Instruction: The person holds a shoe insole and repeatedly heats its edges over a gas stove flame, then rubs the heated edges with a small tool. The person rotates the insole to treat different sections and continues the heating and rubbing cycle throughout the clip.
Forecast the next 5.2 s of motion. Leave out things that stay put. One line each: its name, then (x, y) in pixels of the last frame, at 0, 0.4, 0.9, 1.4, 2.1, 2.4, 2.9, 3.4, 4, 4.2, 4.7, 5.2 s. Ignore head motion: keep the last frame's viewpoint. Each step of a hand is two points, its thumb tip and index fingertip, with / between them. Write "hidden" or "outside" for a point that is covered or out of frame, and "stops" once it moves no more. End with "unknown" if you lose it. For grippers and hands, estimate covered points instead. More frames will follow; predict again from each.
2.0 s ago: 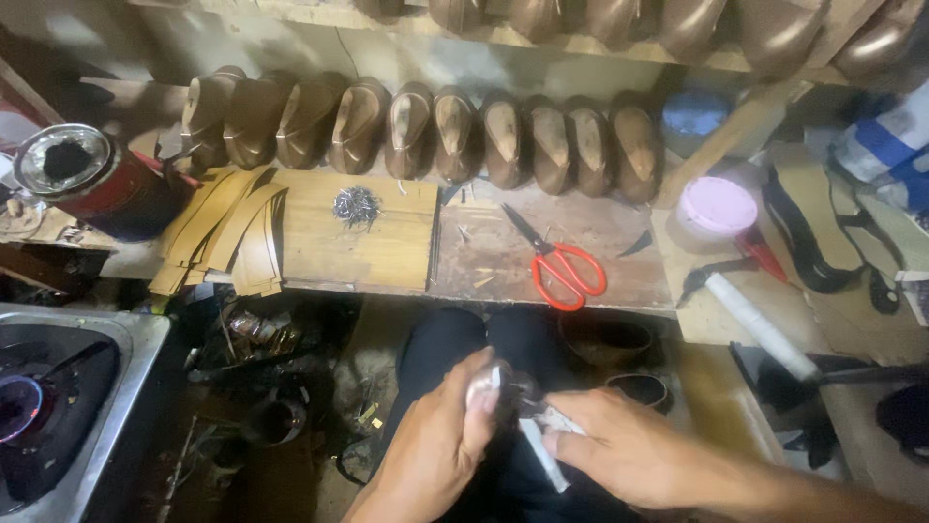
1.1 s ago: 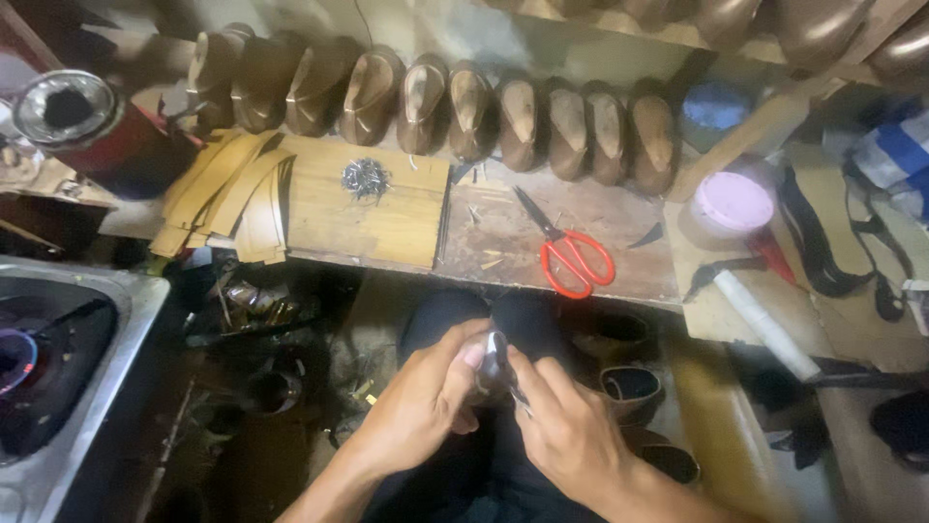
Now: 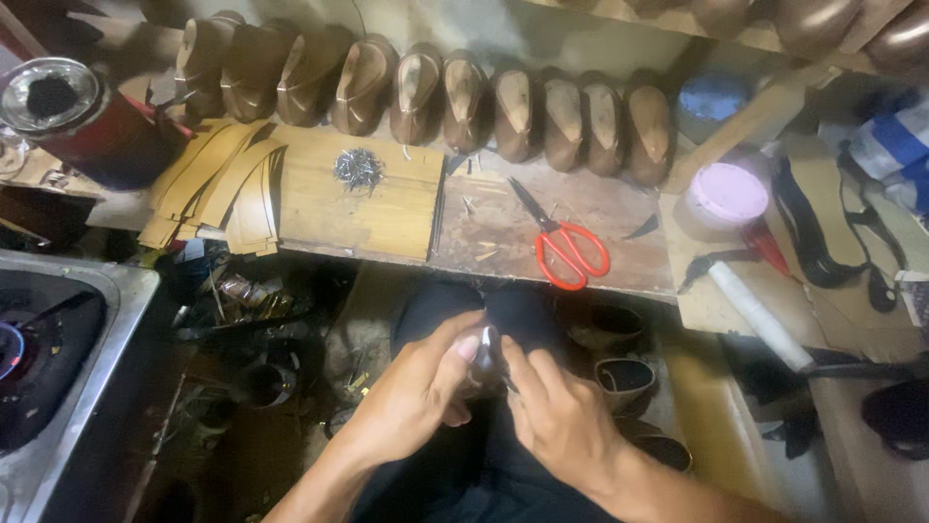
brown shoe on a last: (475, 363) (480, 376) (478, 371) (487, 387) (478, 381) (484, 380) (466, 377) (471, 381) (480, 392) (476, 392) (475, 398) (475, 403)
pincers with white-wrapped handles: (499, 369) (523, 410) (509, 377) (533, 401) (509, 400) (524, 400) (493, 394) (494, 399) (496, 426) (491, 435) (484, 450) (488, 466)
left hand: (470, 344)/(485, 320) (475, 370)/(478, 333) (469, 375)/(485, 326) (480, 393)/(479, 339) (473, 374)/(476, 333) (473, 385)/(483, 337) (459, 361)/(468, 334) (458, 379)/(465, 349) (464, 399)/(465, 362) (456, 401)/(459, 366) (453, 423)/(454, 396) (462, 437)/(457, 396)
right hand: (513, 396)/(505, 339) (521, 425)/(522, 426) (526, 404)/(511, 344) (551, 433)/(513, 374) (511, 420)/(502, 365) (545, 428)/(517, 363) (500, 413)/(494, 355) (501, 426)/(499, 368) (499, 447)/(498, 393) (491, 451)/(491, 399) (483, 468)/(486, 414) (486, 480)/(489, 423)

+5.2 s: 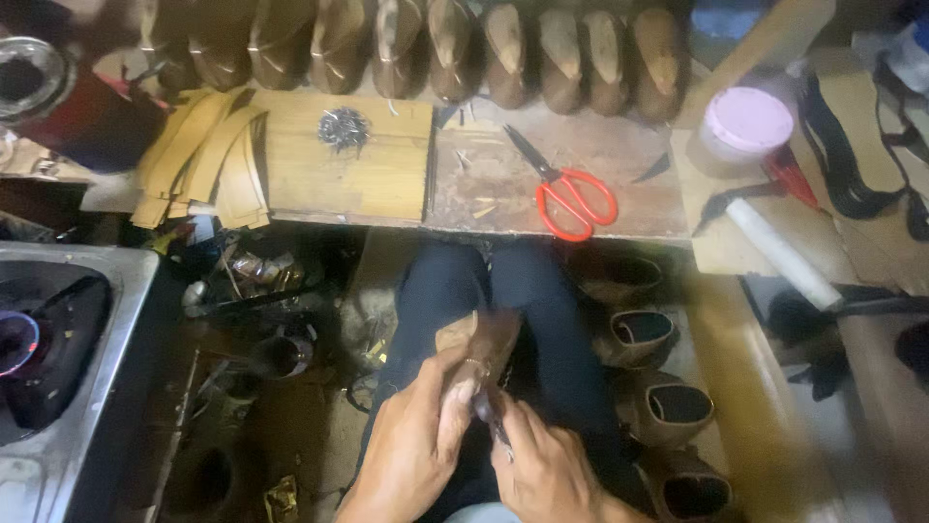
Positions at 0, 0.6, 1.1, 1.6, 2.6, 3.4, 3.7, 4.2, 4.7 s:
brown shoe on a last: (478, 359) (475, 359) (478, 364) (478, 365) (454, 349) (497, 368) (505, 362) (502, 366) (505, 358)
pincers with white-wrapped handles: (495, 421) (494, 440) (503, 453) (511, 466) (562, 424) (501, 440) (501, 440) hidden hidden
hammer with white handle: (777, 250) (777, 250) (777, 250) (777, 250) (777, 250) (767, 244) (750, 245) (591, 355) (733, 320)
left hand: (465, 394)/(459, 353) (463, 407)/(461, 372) (469, 419)/(463, 382) (462, 438)/(463, 396) (403, 354)/(422, 332) (495, 276)/(489, 276) (521, 275)/(520, 276) (520, 277)/(522, 284) (492, 255)/(519, 280)
right hand: (495, 435)/(494, 379) (493, 456)/(488, 410) (506, 473)/(498, 424) (510, 488)/(505, 497) (583, 433)/(537, 409) (755, 257)/(782, 219) (751, 260)/(767, 238) (590, 360)/(579, 338) (705, 337)/(691, 293)

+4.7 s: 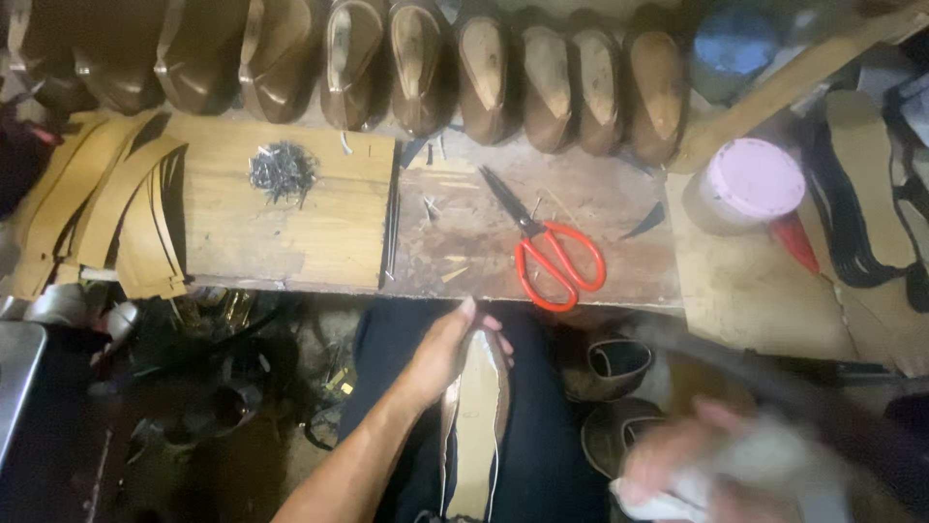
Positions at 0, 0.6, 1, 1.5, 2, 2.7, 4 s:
brown shoe on a last: (476, 424) (476, 426) (476, 416) (476, 418) (478, 424) (478, 425) (464, 457)
hammer with white handle: (740, 458) (541, 386) (541, 364) (543, 352) (703, 403) (577, 386) (606, 490)
left hand: (464, 305)/(494, 331) (466, 296)/(497, 323) (460, 297)/(507, 323) (445, 300)/(505, 322) (450, 300)/(499, 321) (453, 303)/(498, 317) (424, 346)/(479, 373)
right hand: (703, 463)/(689, 402) (552, 395)/(549, 392) (561, 369)/(565, 335) (555, 384)/(551, 358) (644, 411)/(632, 351) (566, 414)/(560, 375) (579, 495)/(568, 440)

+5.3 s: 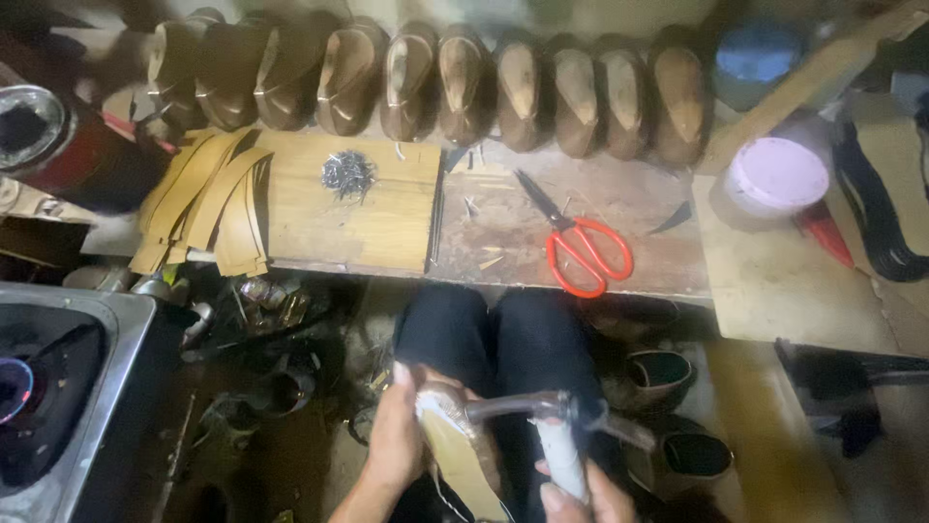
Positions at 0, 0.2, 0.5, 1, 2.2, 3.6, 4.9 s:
brown shoe on a last: (459, 450) (447, 447) (441, 442) (441, 447) (446, 441) (490, 422) (516, 459)
pincers with white-wrapped handles: hidden outside outside hidden (529, 517) outside outside
hammer with white handle: (562, 453) (641, 477) (605, 457) (712, 381) (823, 332) stops
left hand: (400, 367)/(454, 386) (375, 363)/(432, 381) (366, 357)/(420, 373) (366, 363)/(421, 377) (371, 355)/(423, 363) (423, 324)/(479, 315) (510, 484)/(510, 363)
right hand: (571, 477)/(552, 460) (616, 500)/(588, 457) (584, 475)/(572, 449) (710, 416)/(715, 383) outside/(569, 501) (532, 480)/(538, 440) (537, 434)/(533, 375)

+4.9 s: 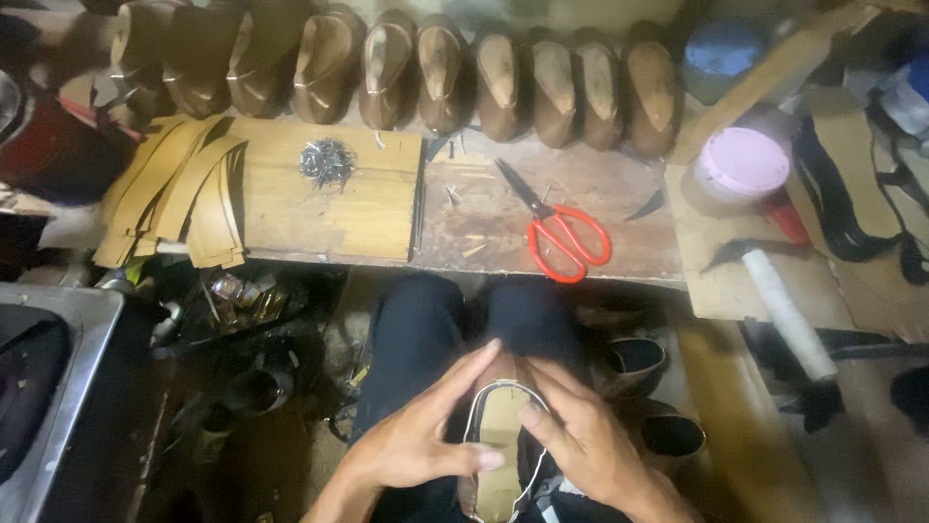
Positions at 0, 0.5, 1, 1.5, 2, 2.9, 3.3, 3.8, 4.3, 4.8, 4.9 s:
brown shoe on a last: (502, 439) (507, 446) (502, 441) (506, 442) (502, 439) (492, 431) (519, 440) (516, 443) (493, 426) (492, 415) (498, 418)
pincers with white-wrapped handles: (552, 503) (552, 503) (552, 503) (552, 503) (552, 503) (604, 465) (582, 459) (576, 445) (574, 418) (478, 258) (430, 225)
left hand: (496, 462)/(494, 346) (528, 444)/(520, 339) (526, 431)/(517, 335) (532, 433)/(526, 336) (532, 423)/(521, 333) (506, 399)/(485, 322) (533, 437)/(521, 344) (534, 428)/(519, 339) (502, 385)/(478, 310) (503, 386)/(473, 309) (510, 390)/(477, 313)
right hand: (521, 413)/(516, 358) (545, 397)/(541, 367) (545, 397)/(537, 365) (554, 395)/(542, 368) (536, 383)/(541, 368) (602, 482)/(603, 445) (599, 495)/(562, 454) (570, 459)/(567, 472) (573, 442)/(572, 443) (500, 271)/(502, 266) (457, 241)/(460, 238)

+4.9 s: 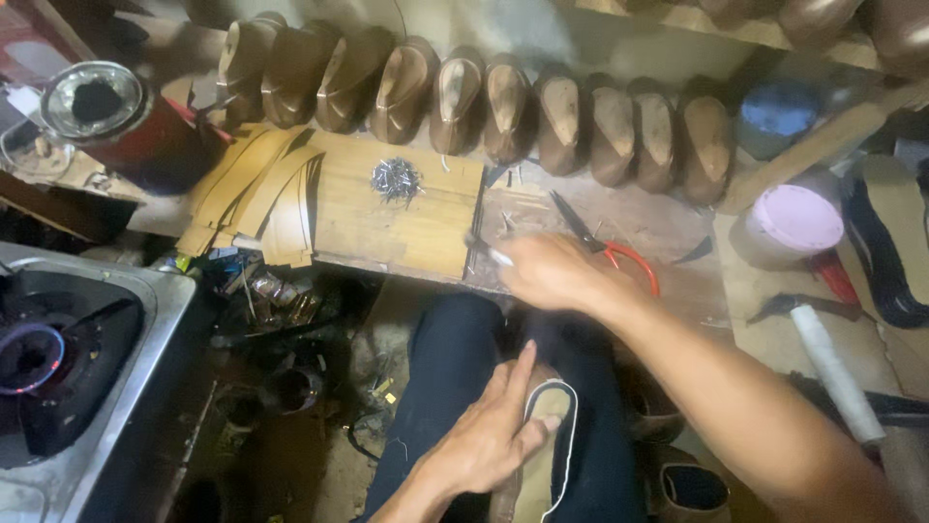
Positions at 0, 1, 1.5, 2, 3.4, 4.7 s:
brown shoe on a last: (537, 450) (572, 499) outside outside (563, 482) (573, 459)
pincers with white-wrapped handles: (493, 254) outside outside outside (629, 476) (632, 487)
left hand: (552, 423)/(522, 343) outside/(581, 434) outside/(653, 522) outside (573, 447)/(573, 381) (580, 473)/(586, 385)
right hand: (509, 272)/(511, 268) outside outside outside (619, 493)/(625, 508) (631, 499)/(610, 479)

